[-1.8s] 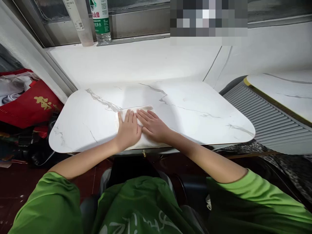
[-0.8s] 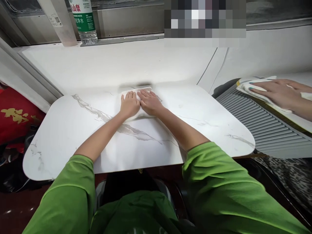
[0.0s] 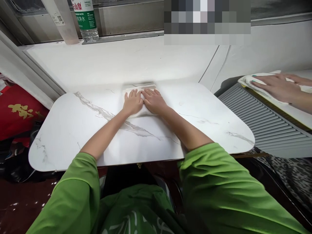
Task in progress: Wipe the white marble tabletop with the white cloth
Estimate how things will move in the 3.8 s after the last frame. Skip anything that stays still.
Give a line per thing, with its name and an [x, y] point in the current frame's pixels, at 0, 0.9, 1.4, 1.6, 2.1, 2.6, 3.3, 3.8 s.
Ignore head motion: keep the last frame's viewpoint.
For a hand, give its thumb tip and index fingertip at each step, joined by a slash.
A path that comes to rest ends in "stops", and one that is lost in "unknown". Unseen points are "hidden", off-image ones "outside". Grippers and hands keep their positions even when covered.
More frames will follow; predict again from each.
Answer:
white cloth: [141, 101] [194, 136] [180, 113] [171, 100] [165, 90] [169, 100] [219, 130] [198, 103]
left hand: [140, 98]/[140, 91] [199, 135]/[194, 119] [180, 109]/[178, 100] [172, 96]/[170, 88] [166, 85]/[165, 80] [170, 95]/[168, 89] [230, 127]/[220, 113] [200, 99]/[199, 91]
right hand: [144, 98]/[141, 92] [203, 133]/[189, 119] [184, 109]/[175, 100] [175, 96]/[168, 90] [171, 85]/[164, 81] [173, 96]/[167, 90] [230, 124]/[213, 115] [205, 98]/[193, 92]

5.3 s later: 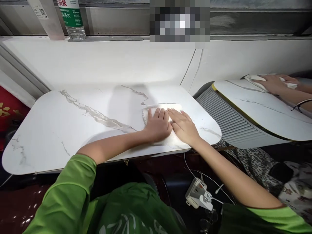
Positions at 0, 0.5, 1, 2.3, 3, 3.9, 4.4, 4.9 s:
white cloth: [166, 124] [161, 123] [151, 97] [143, 131] [129, 122] [124, 97] [121, 102] [116, 123]
left hand: [168, 122]/[166, 111] [164, 121]/[160, 110] [152, 93]/[152, 89] [145, 130]/[144, 118] [128, 118]/[129, 109] [122, 92]/[123, 88] [120, 99]/[122, 94] [115, 118]/[118, 111]
right hand: [171, 121]/[162, 110] [165, 120]/[158, 110] [155, 94]/[151, 89] [147, 128]/[147, 116] [131, 117]/[129, 108] [125, 92]/[124, 87] [124, 98]/[122, 93] [118, 118]/[118, 109]

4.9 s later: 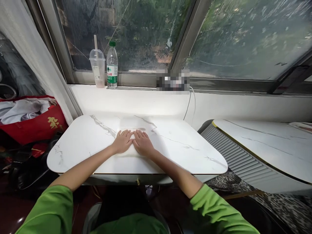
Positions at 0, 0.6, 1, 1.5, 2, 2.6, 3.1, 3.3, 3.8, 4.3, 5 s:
white cloth: [132, 143] [115, 154] [111, 131] [111, 121] [110, 126] [82, 155] [82, 142] [88, 131] [95, 120] [97, 127] [113, 158]
left hand: [132, 139]/[134, 133] [113, 145]/[116, 140] [110, 127]/[111, 123] [110, 117]/[111, 116] [109, 124]/[110, 120] [80, 151]/[85, 143] [81, 138]/[85, 133] [87, 128]/[91, 124] [94, 117]/[97, 115] [95, 124]/[98, 120] [112, 153]/[114, 145]
right hand: [134, 139]/[134, 132] [116, 148]/[116, 139] [112, 129]/[112, 124] [112, 119]/[112, 116] [111, 125]/[111, 120] [81, 153]/[85, 141] [82, 140]/[85, 132] [88, 129]/[90, 123] [95, 118]/[96, 115] [98, 124]/[98, 120] [113, 156]/[114, 145]

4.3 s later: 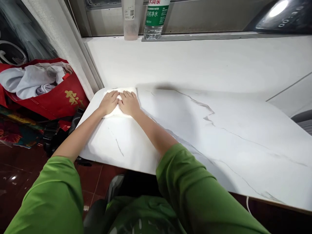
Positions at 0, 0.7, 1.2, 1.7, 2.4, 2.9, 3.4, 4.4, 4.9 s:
white cloth: [120, 103] [143, 148] [146, 111] [149, 95] [162, 124] [181, 156] [186, 126] [186, 99] [189, 115]
left hand: [117, 99]/[120, 94] [142, 143]/[143, 131] [144, 107]/[146, 100] [147, 91]/[150, 87] [161, 118]/[163, 110] [185, 152]/[183, 136] [189, 119]/[189, 110] [187, 94]/[187, 88] [192, 111]/[191, 104]
right hand: [121, 100]/[120, 94] [144, 146]/[144, 131] [149, 109]/[146, 100] [152, 92]/[150, 87] [167, 120]/[162, 110] [187, 152]/[180, 134] [192, 116]/[186, 107] [195, 93]/[186, 91] [198, 112]/[191, 104]

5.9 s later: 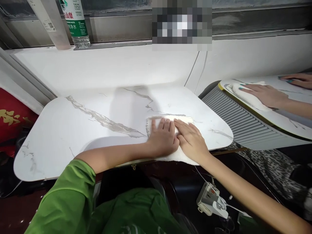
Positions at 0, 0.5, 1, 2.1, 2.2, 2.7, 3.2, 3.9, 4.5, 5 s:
white cloth: [173, 138] [167, 107] [161, 95] [164, 113] [167, 118] [199, 137] [190, 113] [176, 95] [174, 93] [173, 109]
left hand: [174, 136]/[173, 123] [167, 104]/[166, 98] [161, 90]/[160, 87] [166, 110]/[163, 102] [171, 116]/[167, 107] [207, 134]/[197, 121] [194, 110]/[189, 102] [177, 92]/[175, 87] [175, 90]/[172, 86] [174, 105]/[171, 99]
right hand: [178, 133]/[169, 122] [170, 103]/[163, 97] [164, 89]/[158, 87] [167, 110]/[162, 103] [172, 116]/[166, 108] [206, 134]/[194, 122] [195, 110]/[188, 102] [178, 92]/[174, 87] [177, 89]/[172, 85] [175, 106]/[170, 99]

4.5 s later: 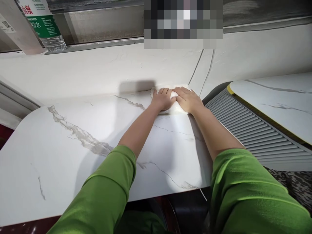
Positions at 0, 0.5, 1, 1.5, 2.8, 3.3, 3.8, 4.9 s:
white cloth: [173, 99] [171, 121] [162, 157] [157, 135] [146, 105] [143, 140] [135, 159] [127, 106]
left hand: [173, 98]/[171, 91] [171, 118]/[169, 109] [168, 159]/[162, 140] [159, 134]/[157, 121] [147, 103]/[146, 96] [142, 139]/[143, 125] [135, 156]/[137, 139] [126, 103]/[128, 96]
right hand: [176, 95]/[170, 91] [173, 117]/[168, 108] [169, 156]/[161, 139] [162, 132]/[159, 119] [150, 103]/[147, 96] [147, 137]/[143, 124] [141, 154]/[137, 137] [129, 102]/[127, 95]

